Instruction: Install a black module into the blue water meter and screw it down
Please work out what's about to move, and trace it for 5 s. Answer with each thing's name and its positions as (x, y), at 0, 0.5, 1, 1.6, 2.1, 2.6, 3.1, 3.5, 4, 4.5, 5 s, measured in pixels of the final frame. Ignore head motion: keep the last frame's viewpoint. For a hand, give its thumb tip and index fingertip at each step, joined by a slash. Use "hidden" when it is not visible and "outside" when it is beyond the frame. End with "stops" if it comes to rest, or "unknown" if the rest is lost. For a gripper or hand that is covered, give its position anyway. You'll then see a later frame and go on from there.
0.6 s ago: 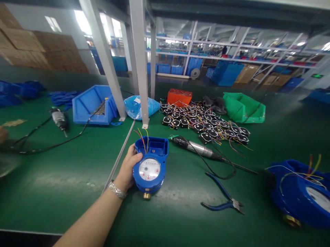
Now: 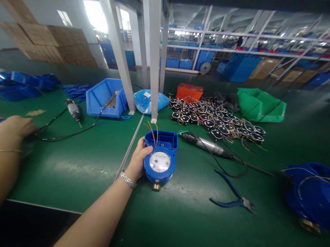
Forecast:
blue water meter: (160, 159) (159, 159) (176, 174) (182, 183) stops
blue-handled cutting pliers: (236, 197) (236, 197) (220, 191) (230, 156) (200, 143) (190, 146) stops
left hand: (153, 147)/(152, 137) (154, 148)/(153, 134) (168, 163)/(163, 142) (169, 166)/(169, 150) (165, 160)/(170, 150) stops

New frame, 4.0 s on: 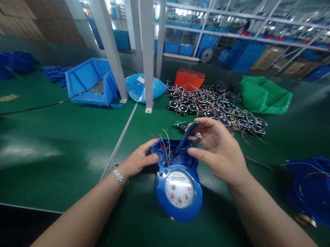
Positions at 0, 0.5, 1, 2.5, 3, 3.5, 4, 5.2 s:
blue-handled cutting pliers: (187, 141) (187, 142) (188, 141) (207, 159) (207, 159) (207, 159) (207, 159) hidden
black module with wires: hidden hidden hidden (217, 128) (214, 130) (212, 128) (226, 140) (207, 135)
left hand: (158, 155)/(167, 141) (159, 155)/(168, 140) (159, 155)/(167, 142) (158, 154)/(165, 142) (159, 155)/(166, 142) (159, 154)/(166, 142) (160, 155)/(166, 143) (181, 138)/(180, 138)
right hand: (188, 147)/(196, 122) (188, 146)/(195, 121) (189, 147)/(196, 121) (226, 133)/(227, 133) (222, 130)/(220, 125) (222, 136)/(206, 123) (226, 144)/(230, 137) (204, 151)/(209, 130)

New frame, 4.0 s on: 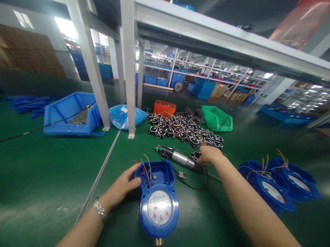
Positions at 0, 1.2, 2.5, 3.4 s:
black module with wires: (197, 156) (170, 156) (161, 172) (159, 175)
silver and black electric screwdriver: (181, 159) (181, 159) (181, 159) (176, 155)
left hand: (142, 177)/(148, 165) (153, 160)/(153, 160) (141, 164)/(144, 164) (148, 176)/(159, 161)
right hand: (197, 159)/(200, 152) (170, 167)/(170, 153) (166, 177)/(158, 170) (172, 166)/(169, 168)

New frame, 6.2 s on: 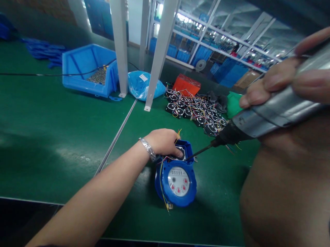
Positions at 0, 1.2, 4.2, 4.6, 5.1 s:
silver and black electric screwdriver: (278, 106) (265, 96) (239, 102) (238, 95) (237, 88)
left hand: (183, 157)/(175, 150) (183, 155)/(175, 149) (181, 152)/(175, 151) (180, 152)/(176, 150) (184, 136)/(173, 149)

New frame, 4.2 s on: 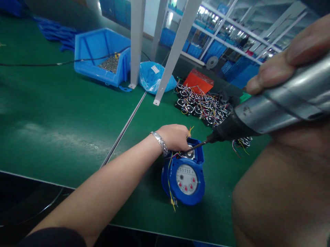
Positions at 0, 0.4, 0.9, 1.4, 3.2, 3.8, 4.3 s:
blue water meter: (185, 174) (185, 175) (184, 173) (184, 172) (183, 177) (182, 177) (192, 174)
black module with wires: (188, 152) (188, 152) (188, 151) (187, 150) (189, 155) (187, 154) (197, 155)
silver and black electric screwdriver: (286, 103) (284, 95) (281, 87) (279, 80) hidden (209, 141) (222, 146)
left hand: (192, 151)/(185, 149) (191, 151)/(185, 148) (197, 135)/(183, 147) (186, 137)/(187, 147) (191, 139)/(183, 145) (185, 129)/(180, 135) (183, 154)/(182, 154)

